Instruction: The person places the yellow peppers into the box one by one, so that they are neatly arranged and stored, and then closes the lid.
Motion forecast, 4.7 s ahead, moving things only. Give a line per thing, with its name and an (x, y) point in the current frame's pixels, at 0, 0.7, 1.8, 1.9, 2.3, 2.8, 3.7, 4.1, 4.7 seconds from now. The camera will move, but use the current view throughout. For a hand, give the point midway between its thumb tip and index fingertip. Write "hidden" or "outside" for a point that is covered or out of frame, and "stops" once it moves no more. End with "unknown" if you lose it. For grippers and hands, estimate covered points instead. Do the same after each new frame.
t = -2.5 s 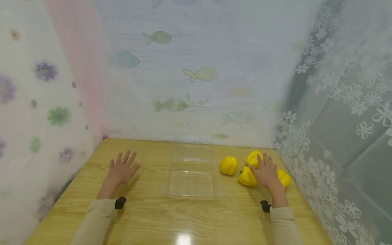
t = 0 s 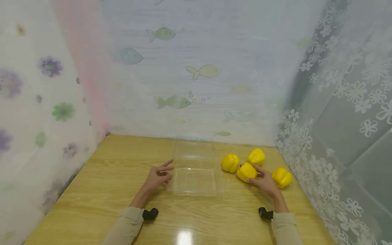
yellow bell pepper: (247, 173) (246, 172) (245, 170) (244, 170) (240, 168) (235, 165) (217, 168) (210, 167) (198, 166)
right hand: (247, 171) (246, 171) (245, 168) (245, 168) (242, 165) (236, 164) (217, 166) (211, 166) (198, 163)

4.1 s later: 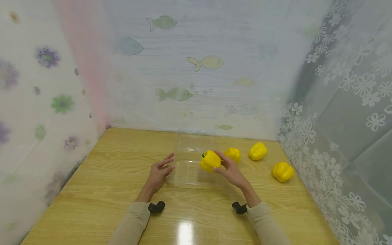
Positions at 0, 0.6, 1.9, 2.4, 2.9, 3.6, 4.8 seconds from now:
yellow bell pepper: (211, 161) (199, 159) (188, 159) (184, 161) stops
right hand: (211, 159) (199, 157) (188, 156) stops

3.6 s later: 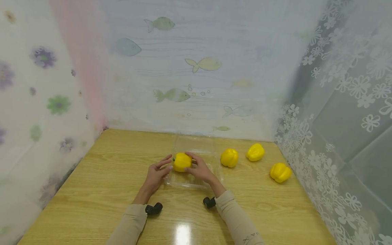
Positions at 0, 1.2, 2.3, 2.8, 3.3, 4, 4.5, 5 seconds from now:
right hand: (183, 160) (185, 158) (219, 147) (223, 154) (223, 156) (228, 155) (232, 156) (234, 157)

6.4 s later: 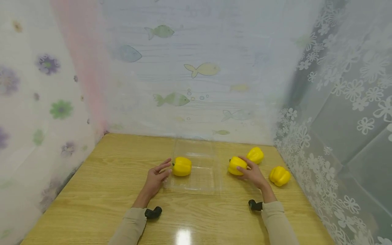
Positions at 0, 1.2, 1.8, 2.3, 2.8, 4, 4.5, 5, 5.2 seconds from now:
yellow bell pepper: (238, 165) (232, 165) (227, 165) (221, 165) (215, 166) (202, 167) stops
right hand: (236, 162) (232, 161) (226, 162) (220, 162) (214, 163) (199, 162) stops

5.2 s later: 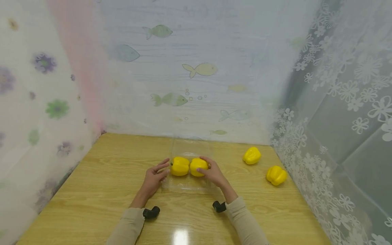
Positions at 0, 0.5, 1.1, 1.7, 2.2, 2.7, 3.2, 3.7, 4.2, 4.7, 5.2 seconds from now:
yellow bell pepper: (276, 176) (276, 176) (276, 176) (276, 176) (276, 176) (276, 176) (276, 176) (276, 176) (276, 175) (266, 172) (253, 168)
right hand: (197, 163) (197, 163) (198, 163) (201, 163) (215, 153) (243, 152) (264, 157) (278, 167) (277, 172) (269, 169) (255, 165)

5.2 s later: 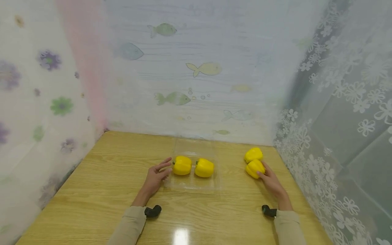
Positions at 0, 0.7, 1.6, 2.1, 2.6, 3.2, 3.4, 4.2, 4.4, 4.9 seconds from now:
yellow bell pepper: (255, 169) (249, 166) (242, 163) (237, 163) (234, 161) (224, 161) (222, 162) (210, 165) (206, 166) (201, 167)
right hand: (257, 165) (250, 164) (242, 160) (237, 160) (234, 158) (224, 159) (221, 160) (209, 164) (205, 164) (199, 165)

